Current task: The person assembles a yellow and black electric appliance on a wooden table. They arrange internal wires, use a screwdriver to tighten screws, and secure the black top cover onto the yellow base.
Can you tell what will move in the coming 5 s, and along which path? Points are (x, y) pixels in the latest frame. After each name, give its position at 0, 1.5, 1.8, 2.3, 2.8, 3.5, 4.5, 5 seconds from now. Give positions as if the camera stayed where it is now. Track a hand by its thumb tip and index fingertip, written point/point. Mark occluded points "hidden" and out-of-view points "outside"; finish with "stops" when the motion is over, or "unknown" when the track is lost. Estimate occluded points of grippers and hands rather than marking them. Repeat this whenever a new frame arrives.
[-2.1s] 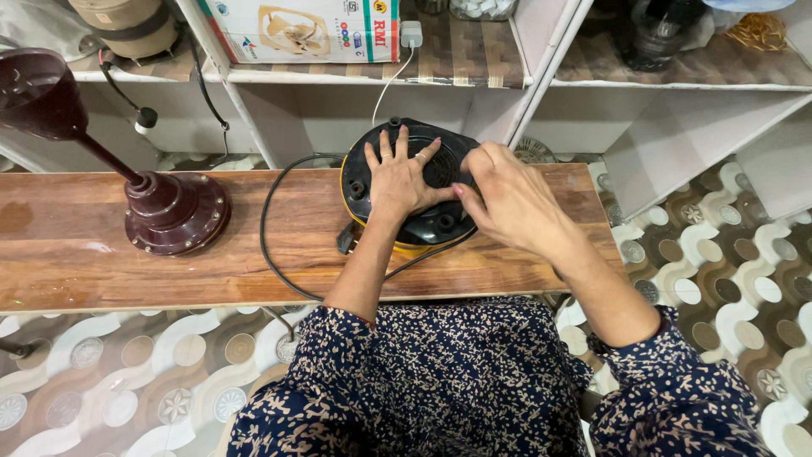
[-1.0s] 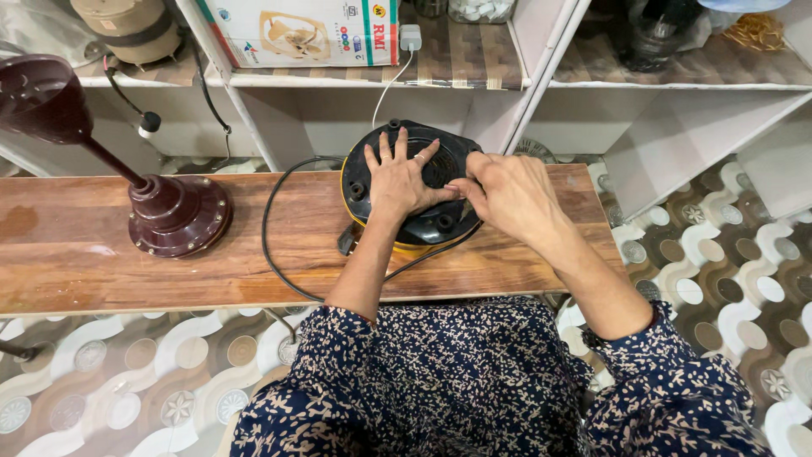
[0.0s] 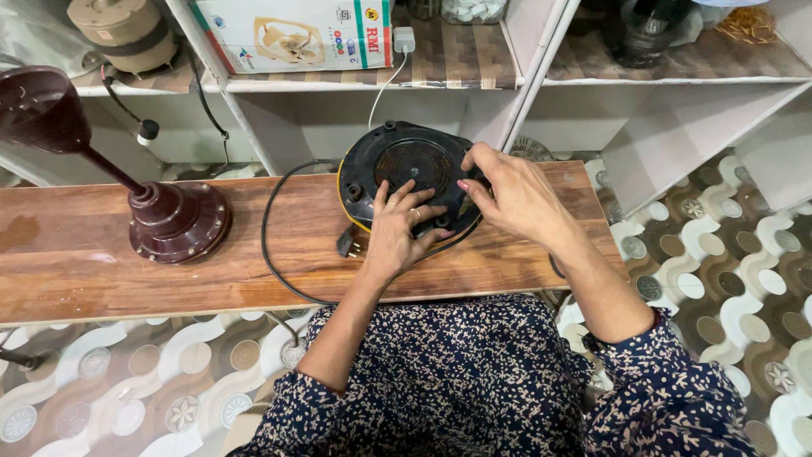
left hand: (449, 237)/(446, 211) (444, 232)/(443, 212) (438, 232)/(441, 215) (444, 232)/(440, 211) (442, 230)/(440, 209) (442, 231)/(440, 213) (455, 257)/(446, 205) (452, 243)/(447, 205)
right hand: (465, 183)/(475, 164) (458, 179)/(460, 155) (458, 191)/(460, 168) (452, 195)/(465, 170) (449, 197)/(459, 174) (480, 184)/(472, 176) (449, 199)/(454, 176) (439, 187)/(457, 175)

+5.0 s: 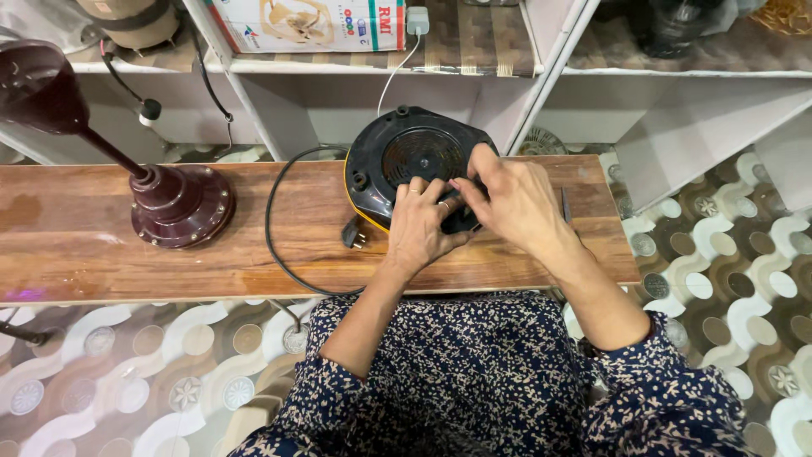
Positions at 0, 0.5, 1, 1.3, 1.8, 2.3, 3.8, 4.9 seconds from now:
yellow screwdriver with black cap: hidden hidden (469, 200) (469, 203) (470, 205) (485, 188) (527, 227) (510, 257)
left hand: (469, 239)/(465, 200) (469, 234)/(461, 197) (469, 237)/(462, 194) (470, 239)/(460, 193) (473, 242)/(462, 192) (473, 243)/(463, 189) (371, 190)/(352, 173) (371, 165)/(365, 158)
right hand: (459, 181)/(479, 170) (464, 190)/(478, 178) (467, 190)/(470, 170) (461, 184)/(481, 168) (454, 174)/(477, 174) (494, 152)/(500, 143) (492, 194)/(506, 169) (508, 196)/(495, 200)

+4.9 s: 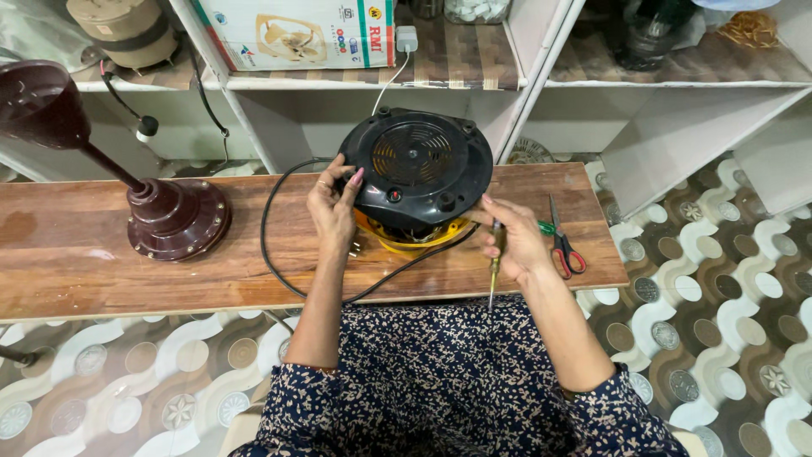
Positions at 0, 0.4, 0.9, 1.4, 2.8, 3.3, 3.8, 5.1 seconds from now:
yellow screwdriver with black cap: (495, 260) (482, 257) (488, 258) (513, 234) (503, 257) (508, 258) (506, 243) (510, 210)
right hand: (490, 202)/(479, 206) (477, 207)/(477, 210) (468, 211)/(476, 214) (472, 196)/(474, 207) (470, 221)/(480, 226) (470, 219)/(481, 229) (463, 205)/(474, 215) (477, 183)/(483, 190)

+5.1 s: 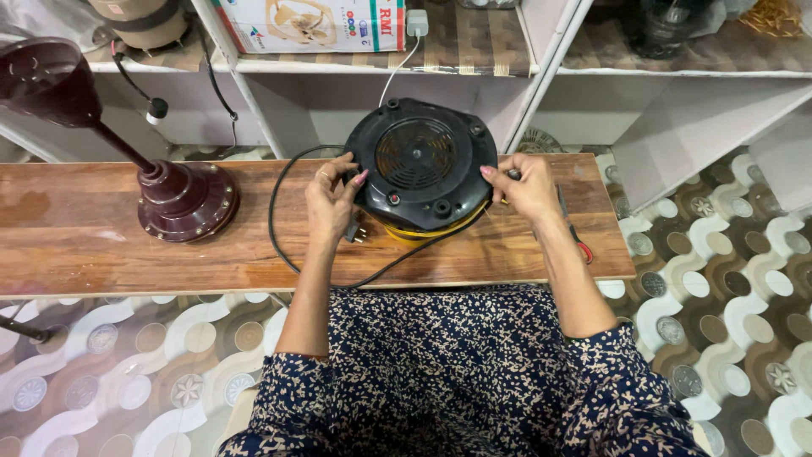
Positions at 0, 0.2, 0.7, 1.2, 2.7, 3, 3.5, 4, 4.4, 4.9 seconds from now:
yellow screwdriver with black cap: (519, 199) (525, 215) (526, 222) (524, 217) (481, 213) (474, 219) stops
left hand: (362, 176)/(355, 167) (362, 171)/(355, 163) (362, 175)/(354, 165) (373, 168)/(350, 171) (365, 147)/(343, 135) (358, 152)/(345, 146) (355, 154)/(348, 151) (352, 150)/(345, 149) (351, 150)/(345, 147) (350, 154)/(342, 154)
right hand: (485, 170)/(491, 179) (488, 173)/(493, 189) (485, 180)/(496, 197) (480, 182)/(493, 198) (467, 206)/(492, 159) (465, 159)/(485, 129) (475, 145)/(482, 128) (473, 146)/(483, 136) (468, 152)/(479, 142) (467, 149)/(476, 140)

